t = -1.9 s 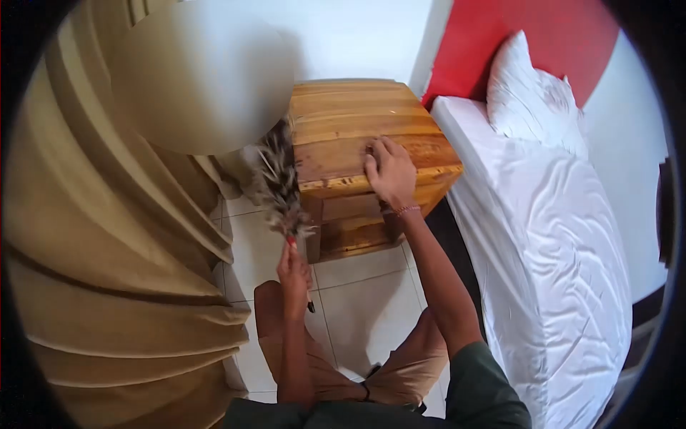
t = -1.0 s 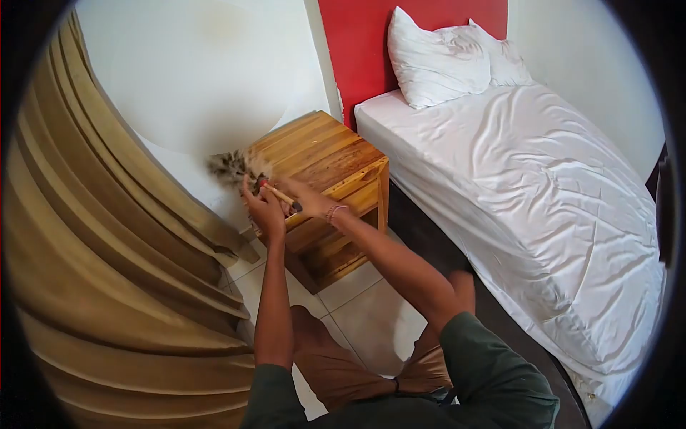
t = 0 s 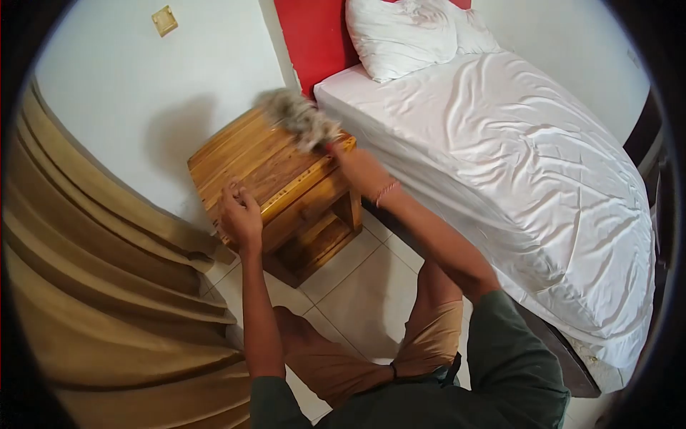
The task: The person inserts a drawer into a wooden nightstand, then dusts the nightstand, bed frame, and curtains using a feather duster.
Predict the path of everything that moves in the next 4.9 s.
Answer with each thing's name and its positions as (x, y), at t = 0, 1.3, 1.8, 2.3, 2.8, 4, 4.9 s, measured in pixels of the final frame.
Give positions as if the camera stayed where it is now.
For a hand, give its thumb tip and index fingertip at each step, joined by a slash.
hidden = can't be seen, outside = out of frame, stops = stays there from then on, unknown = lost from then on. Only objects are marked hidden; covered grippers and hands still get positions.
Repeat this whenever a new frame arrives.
feather duster: (303, 121) hidden (365, 192) (371, 198) (384, 211) (414, 251) (395, 210)
left hand: (241, 191)/(234, 182) (257, 183)/(246, 183) stops
right hand: (347, 164)/(337, 156) (363, 167)/(361, 164) (377, 213)/(376, 217) (397, 232)/(397, 237) (416, 240)/(417, 245) (448, 282)/(452, 294) (426, 259)/(427, 261)

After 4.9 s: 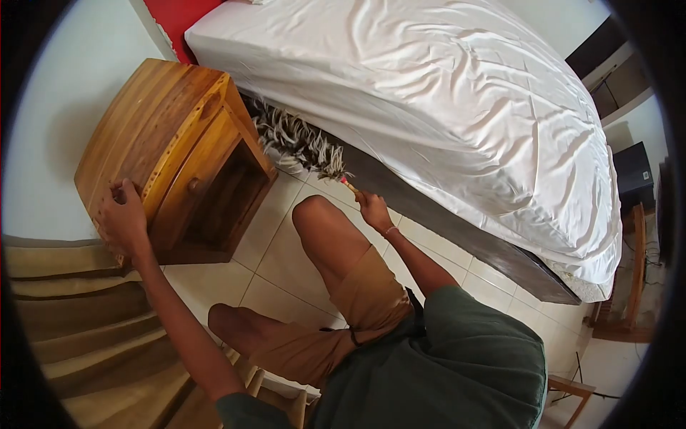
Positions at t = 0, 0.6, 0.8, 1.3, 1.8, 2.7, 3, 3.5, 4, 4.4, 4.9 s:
feather duster: (305, 146) (318, 164) (337, 171) (349, 190) (359, 182) (272, 135) (274, 137) (344, 166) (333, 174) (337, 176) (397, 192)
right hand: (356, 195)/(359, 197) (369, 197)/(372, 203) (386, 203)/(394, 209) (397, 218)/(406, 227) (401, 224)/(407, 234) (303, 160)/(308, 164) (306, 162)/(312, 165) (399, 215)/(406, 221) (383, 206)/(390, 213) (388, 202)/(394, 205) (441, 232)/(450, 247)

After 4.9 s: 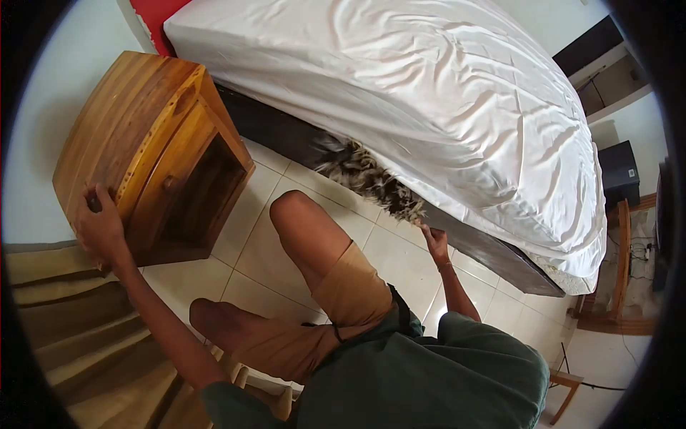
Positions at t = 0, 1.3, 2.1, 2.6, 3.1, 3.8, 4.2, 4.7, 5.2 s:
feather duster: (377, 184) (388, 201) (430, 227) (433, 229) (500, 294) (466, 247) (498, 256) (481, 259) (546, 307)
left hand: (99, 185)/(93, 190) (100, 186)/(94, 191) (95, 185)/(85, 185) (95, 186)/(83, 185) (86, 187)/(79, 189) (399, 64)/(394, 53) (404, 66)/(395, 50) (479, 112)/(469, 92) (467, 111)/(462, 100)
right hand: (422, 225)/(431, 240) (435, 240)/(442, 254) (468, 261)/(474, 279) (475, 261)/(482, 276) (503, 329)/(497, 347) (438, 216)/(430, 210) (469, 239)/(458, 232) (477, 243)/(471, 241) (544, 300)/(541, 300)

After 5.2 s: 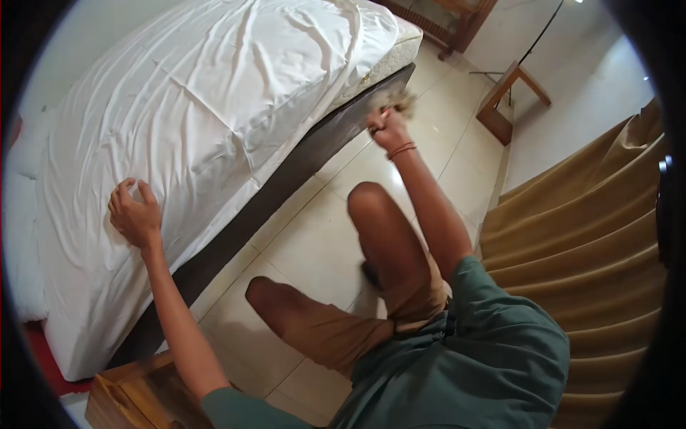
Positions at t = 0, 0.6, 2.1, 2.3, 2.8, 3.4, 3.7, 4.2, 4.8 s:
feather duster: (392, 106) (367, 123) (394, 92) (388, 104) (408, 82) (407, 88) (377, 101) (361, 109) (300, 166)
left hand: (138, 184)/(131, 183) (169, 156)/(157, 157) (309, 92)/(295, 68) stops
right hand: (385, 107)/(381, 112) (331, 162)/(322, 169) (374, 105)/(364, 113) (375, 108)/(365, 114) (397, 95)/(385, 101) (392, 103)/(383, 110) (349, 132)/(337, 144) (329, 143)/(320, 157) (280, 232)/(274, 251)

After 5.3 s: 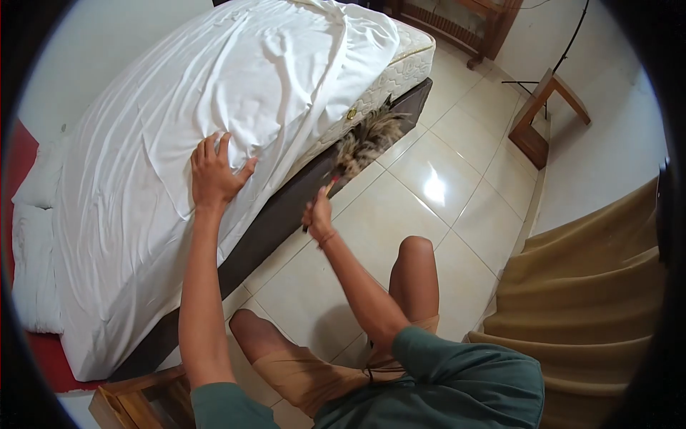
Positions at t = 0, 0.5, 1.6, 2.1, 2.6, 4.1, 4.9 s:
feather duster: (364, 144) (384, 209) (480, 155) (627, 94) hidden hidden hidden
left hand: (250, 160)/(226, 135) (250, 158)/(226, 135) (277, 153)/(252, 133) (640, 161)/(642, 171) unknown
right hand: (324, 185)/(314, 200) (339, 244)/(331, 253) (478, 212)/(468, 215) unknown

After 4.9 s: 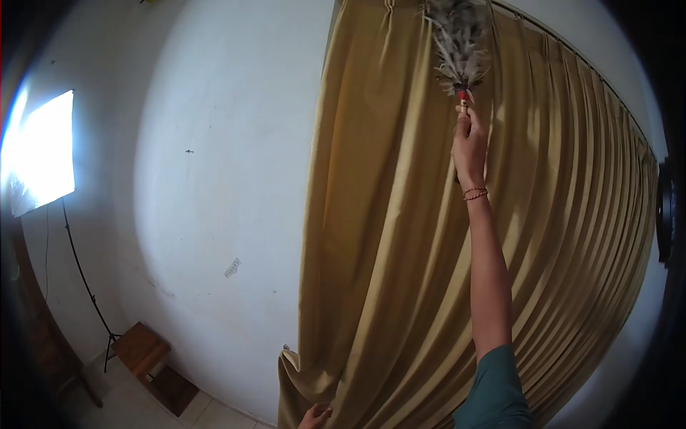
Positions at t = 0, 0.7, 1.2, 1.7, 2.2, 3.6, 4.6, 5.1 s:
feather duster: (460, 43) (433, 3) (414, 7) (432, 21) (400, 197) (351, 356) (354, 367) (346, 363)
left hand: (329, 411)/(328, 405) (326, 412)/(326, 406) (326, 413)/(325, 406) (328, 415)/(328, 408) (332, 419)/(331, 415) outside/(403, 427) outside/(483, 383) outside/(464, 415)
right hand: (462, 115)/(458, 111) (434, 57)/(424, 59) (421, 54)/(411, 57) (426, 57)/(414, 62) (406, 293)/(396, 295) (376, 400)/(373, 404) (379, 408)/(379, 413) (373, 407)/(371, 411)

